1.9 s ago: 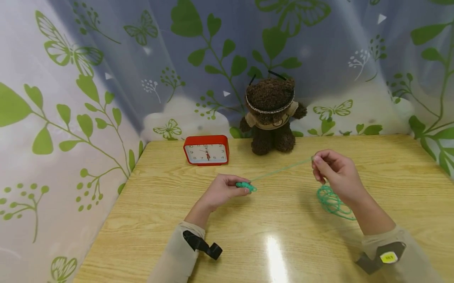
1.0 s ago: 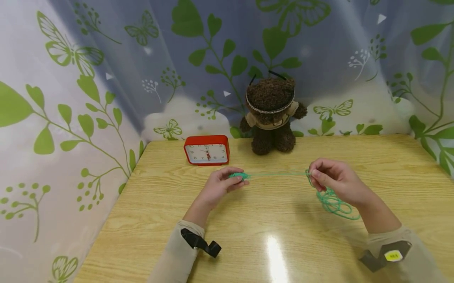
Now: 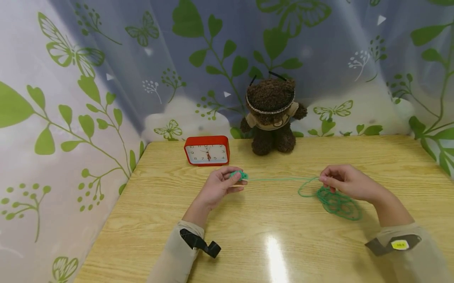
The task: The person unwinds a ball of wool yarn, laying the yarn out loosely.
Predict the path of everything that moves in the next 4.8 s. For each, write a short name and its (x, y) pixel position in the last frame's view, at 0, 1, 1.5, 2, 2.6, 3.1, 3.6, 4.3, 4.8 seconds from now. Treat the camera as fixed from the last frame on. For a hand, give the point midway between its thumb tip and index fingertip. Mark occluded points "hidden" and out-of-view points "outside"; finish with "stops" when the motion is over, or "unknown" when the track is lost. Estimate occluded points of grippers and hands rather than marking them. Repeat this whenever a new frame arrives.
green wool yarn ball: (239, 175) (237, 177) (238, 172) (244, 181) (250, 188) stops
left hand: (241, 171) (242, 173) (238, 169) (243, 176) (249, 185) stops
right hand: (317, 180) (340, 172) (340, 180) (350, 187) (345, 178) (328, 165) (291, 176) (260, 202) (271, 193)

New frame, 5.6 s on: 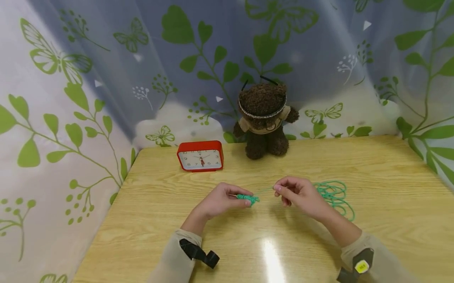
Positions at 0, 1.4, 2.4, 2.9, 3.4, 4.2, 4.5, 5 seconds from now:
green wool yarn ball: (248, 199) (236, 176) (243, 189) stops
left hand: (251, 196) (238, 174) (243, 184) stops
right hand: (273, 187) (285, 184) (300, 165) (306, 162) (306, 162) (307, 162) (309, 160) (319, 157)

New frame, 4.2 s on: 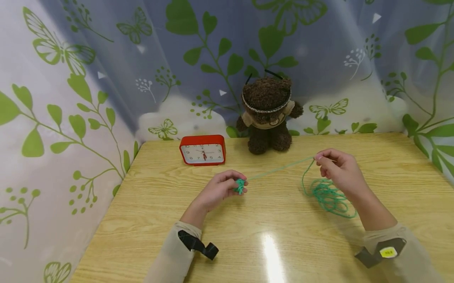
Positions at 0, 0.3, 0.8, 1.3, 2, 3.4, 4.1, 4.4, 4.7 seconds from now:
right hand: (310, 158) (313, 156) (323, 153) (333, 165) (335, 187) (267, 193) (288, 177) (296, 174) (303, 171)

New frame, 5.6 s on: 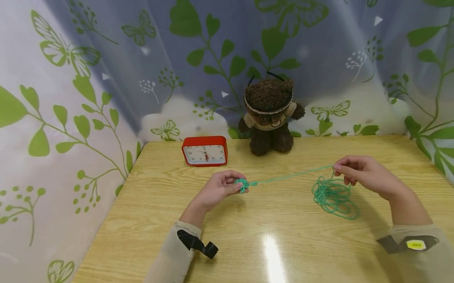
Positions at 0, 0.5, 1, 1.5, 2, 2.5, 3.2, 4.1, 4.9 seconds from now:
right hand: (330, 167) (340, 167) (346, 172) (344, 183) (340, 176) (316, 171) (272, 191) (269, 196) (269, 198)

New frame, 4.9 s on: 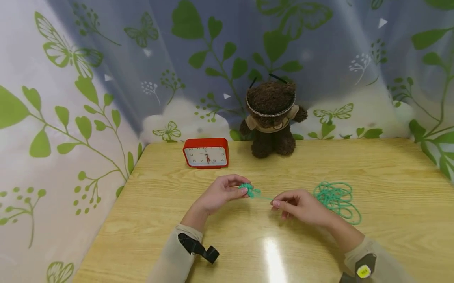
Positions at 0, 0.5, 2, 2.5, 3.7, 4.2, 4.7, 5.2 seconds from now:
right hand: (271, 201) (287, 189) (342, 167) (346, 171) (346, 182) (326, 176) (293, 183) (274, 197)

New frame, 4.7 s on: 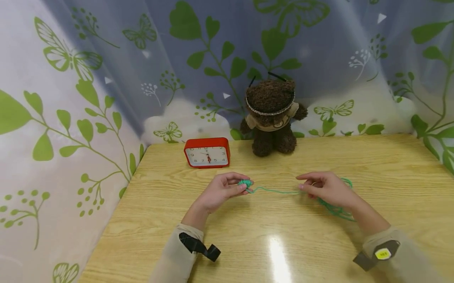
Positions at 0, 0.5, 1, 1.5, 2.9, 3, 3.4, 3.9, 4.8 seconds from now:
right hand: (294, 181) (275, 195) (280, 207) (302, 189) (321, 177) (323, 177) (331, 173) (343, 170) (358, 172)

